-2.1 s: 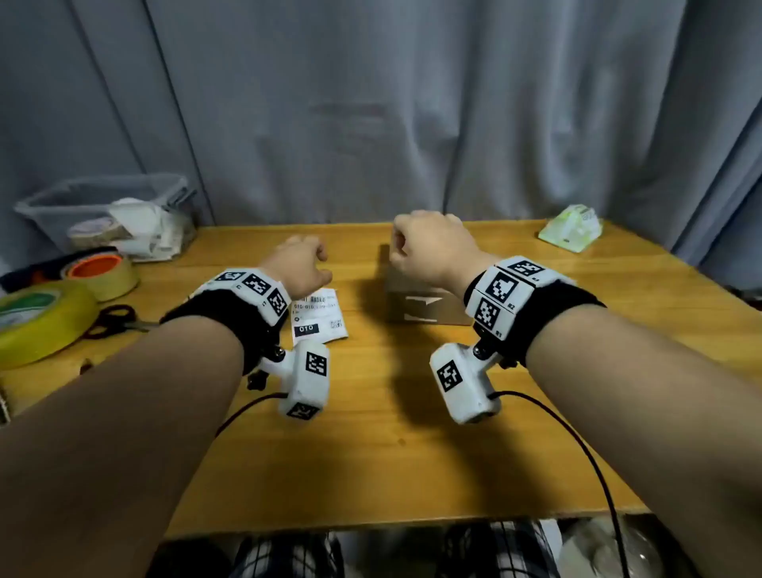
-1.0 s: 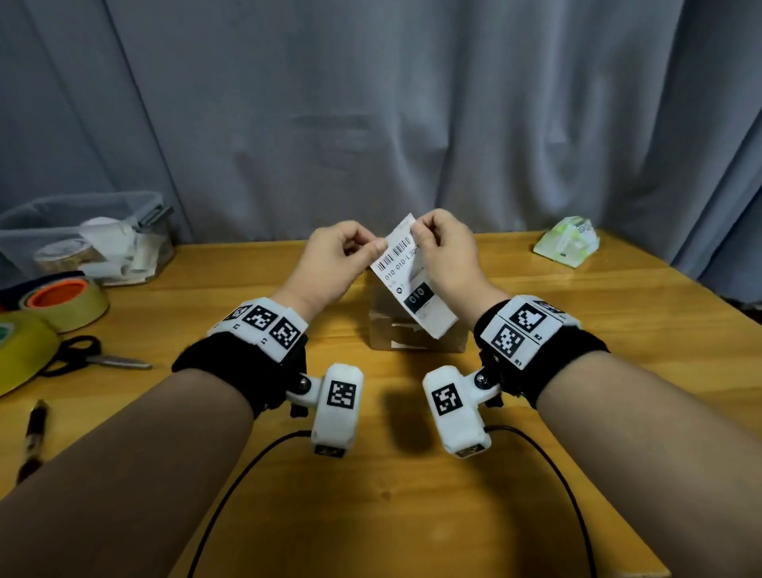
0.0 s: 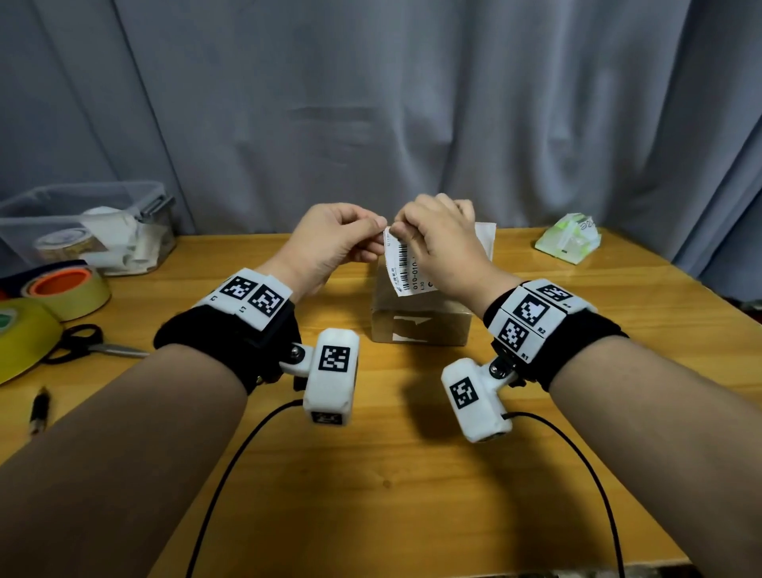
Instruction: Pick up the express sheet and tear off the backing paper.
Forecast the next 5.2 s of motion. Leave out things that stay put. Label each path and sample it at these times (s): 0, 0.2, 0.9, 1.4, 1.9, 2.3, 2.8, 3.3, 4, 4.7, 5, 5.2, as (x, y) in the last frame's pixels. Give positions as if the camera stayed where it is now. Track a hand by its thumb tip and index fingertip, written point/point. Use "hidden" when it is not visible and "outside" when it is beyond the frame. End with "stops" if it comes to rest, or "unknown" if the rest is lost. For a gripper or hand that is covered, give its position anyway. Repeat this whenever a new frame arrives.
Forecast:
white printed express label: (411, 265) (407, 270) (393, 196) (375, 256) (376, 253) (380, 256) (387, 250) (394, 238) (401, 242) (396, 210) (399, 226) (397, 219)
left hand: (384, 222)/(389, 228) (386, 229)/(391, 238) (376, 204)/(385, 210) (379, 211)/(387, 217) (376, 212)/(385, 218) (379, 214)/(387, 220) (390, 205)/(397, 215) (392, 205)/(396, 215) (378, 204)/(385, 213) (401, 226)/(402, 238) (386, 230)/(386, 236) (387, 227)/(379, 228)
right hand: (394, 219)/(398, 231) (388, 223)/(395, 233) (386, 219)/(383, 213) (387, 219)/(376, 217) (387, 218)/(376, 215) (387, 222)/(378, 220) (398, 210)/(389, 217) (409, 210)/(403, 223) (401, 202)/(401, 227) (400, 216)/(399, 233) (409, 211)/(404, 233) (393, 218)/(395, 242)

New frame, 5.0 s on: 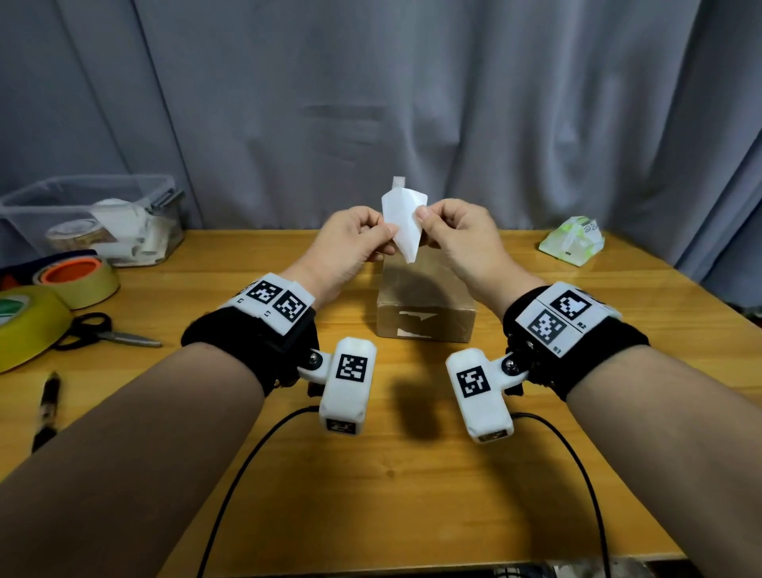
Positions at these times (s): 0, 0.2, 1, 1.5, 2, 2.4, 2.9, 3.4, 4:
white printed express label: (408, 220) (407, 213) (406, 225) (401, 237) (410, 235) (403, 248) (407, 244) (411, 243) (413, 235)
translucent white backing paper: (391, 212) (387, 208) (385, 225) (371, 236) (375, 245) (375, 241) (379, 240) (385, 233) (373, 209)
left hand: (395, 225)/(395, 231) (396, 222)/(389, 223) (381, 231)/(365, 206) (360, 239)/(344, 216) (366, 256)/(356, 216) (404, 247)/(391, 235) (401, 241)/(377, 229) (399, 236)/(378, 224) (392, 224)/(382, 225)
right hand: (418, 206)/(412, 228) (403, 213)/(403, 236) (409, 225)/(411, 242) (412, 227)/(414, 244) (420, 215)/(415, 218) (419, 232)/(400, 219) (428, 224)/(418, 216) (428, 223)/(419, 216) (417, 211)/(417, 222)

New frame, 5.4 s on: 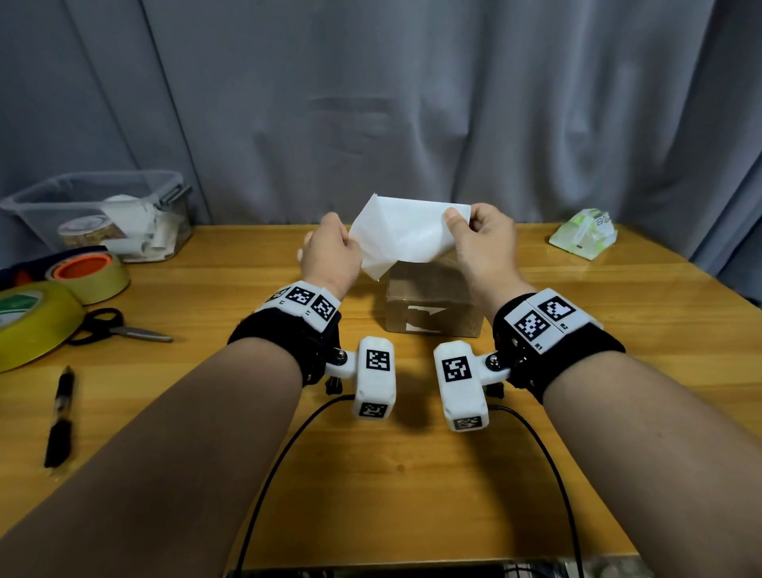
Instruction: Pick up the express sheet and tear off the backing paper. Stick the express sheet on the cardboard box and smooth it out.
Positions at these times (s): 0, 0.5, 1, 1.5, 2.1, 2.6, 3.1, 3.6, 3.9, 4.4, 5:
white printed express label: (421, 229) (431, 228) (449, 226) (430, 253) (438, 242) (421, 238) (427, 258) (422, 279) (420, 288) (415, 264) (423, 266)
translucent white backing paper: (370, 238) (366, 239) (342, 245) (351, 328) stops
left hand: (346, 236)/(344, 240) (333, 242)/(335, 243) (337, 238)/(330, 241) (371, 301)/(353, 293) (438, 258)/(432, 229) (397, 227)/(404, 234) (401, 259)/(402, 252) (396, 273)/(396, 274) (400, 270)/(398, 274) (402, 244)/(402, 240) (405, 250)/(407, 244)
right hand: (450, 206)/(446, 219) (469, 205)/(466, 215) (464, 198)/(461, 205) (439, 222)/(431, 240) (453, 209)/(445, 222) (408, 267)/(408, 251) (447, 248)/(437, 272) (432, 305)/(438, 297) (443, 312)/(443, 306) (431, 298)/(426, 287) (432, 291)/(432, 284)

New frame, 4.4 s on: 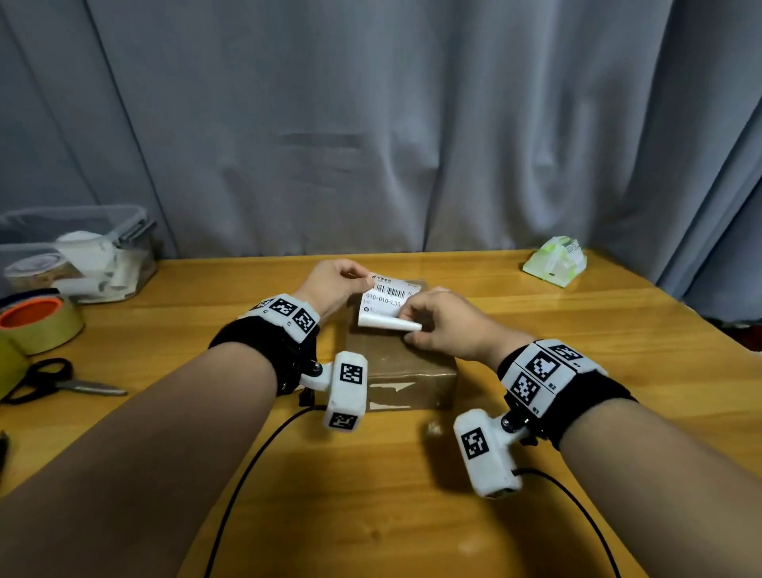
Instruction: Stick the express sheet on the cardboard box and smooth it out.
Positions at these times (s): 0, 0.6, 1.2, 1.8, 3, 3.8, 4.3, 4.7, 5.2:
white printed express label: (388, 303) (397, 305) (392, 304) (390, 300) (388, 315) (393, 318) stops
left hand: (375, 282)/(374, 278) (378, 288)/(379, 282) (371, 286)/(369, 280) (370, 284)/(368, 280) (373, 298)/(373, 294) (395, 333)/(363, 269) (398, 346)/(367, 288) (394, 343)/(354, 292) (403, 350)/(429, 326)
right hand: (406, 338)/(400, 327) (406, 331)/(405, 324) (403, 336)/(404, 330) (399, 332)/(400, 327) (398, 326)/(396, 326) (409, 307)/(404, 315) (395, 314)/(384, 314) (399, 397)/(391, 330) (417, 392)/(405, 348)

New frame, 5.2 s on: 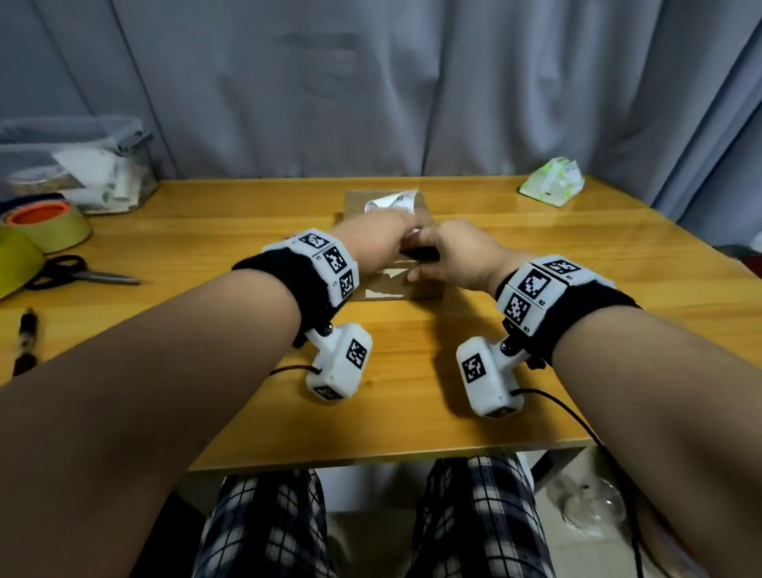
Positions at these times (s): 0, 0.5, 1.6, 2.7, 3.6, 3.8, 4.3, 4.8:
white printed express label: (393, 207) (393, 217) (391, 219) (386, 221) (390, 221) (392, 220) (392, 223) (398, 229)
brown cardboard box: (391, 248) (391, 248) (391, 248) (391, 248) (391, 248) (391, 248) (398, 250) (404, 257)
left hand: (397, 239)/(422, 220) (397, 275)/(378, 225) (393, 281)/(382, 230) (365, 213)/(349, 195) (363, 211)/(347, 193) (362, 209)/(349, 200) (389, 235)/(342, 203) (381, 246)/(347, 208)
right hand: (409, 276)/(400, 240) (427, 235)/(425, 227) (405, 240)/(392, 236) (379, 226)/(374, 208) (399, 220)/(400, 207) (414, 232)/(407, 214) (421, 249)/(407, 225) (421, 247)/(409, 224)

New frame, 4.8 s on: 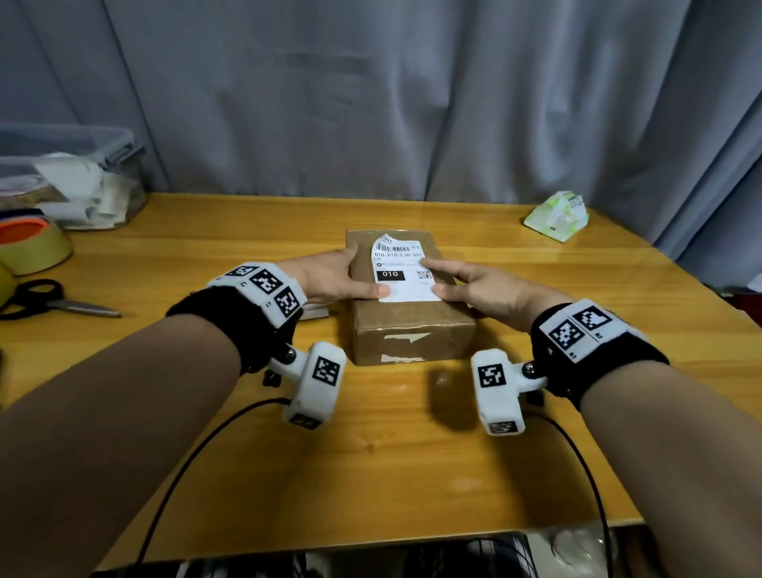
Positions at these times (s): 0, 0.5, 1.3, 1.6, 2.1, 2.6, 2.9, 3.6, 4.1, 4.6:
left hand: (386, 288)/(349, 242) (372, 265)/(360, 238) (401, 247)/(399, 229) (418, 269)/(407, 244) (390, 257)/(370, 228) (395, 244)/(379, 229) (395, 267)/(397, 243) (397, 290)/(408, 266) (397, 290)/(416, 277) (426, 308)/(416, 323)
right hand: (428, 292)/(415, 264) (388, 267)/(399, 247) (417, 239)/(423, 223) (422, 252)/(424, 233) (410, 253)/(409, 227) (414, 240)/(417, 236) (408, 261)/(402, 240) (415, 281)/(410, 254) (432, 304)/(418, 268) (437, 300)/(423, 268)

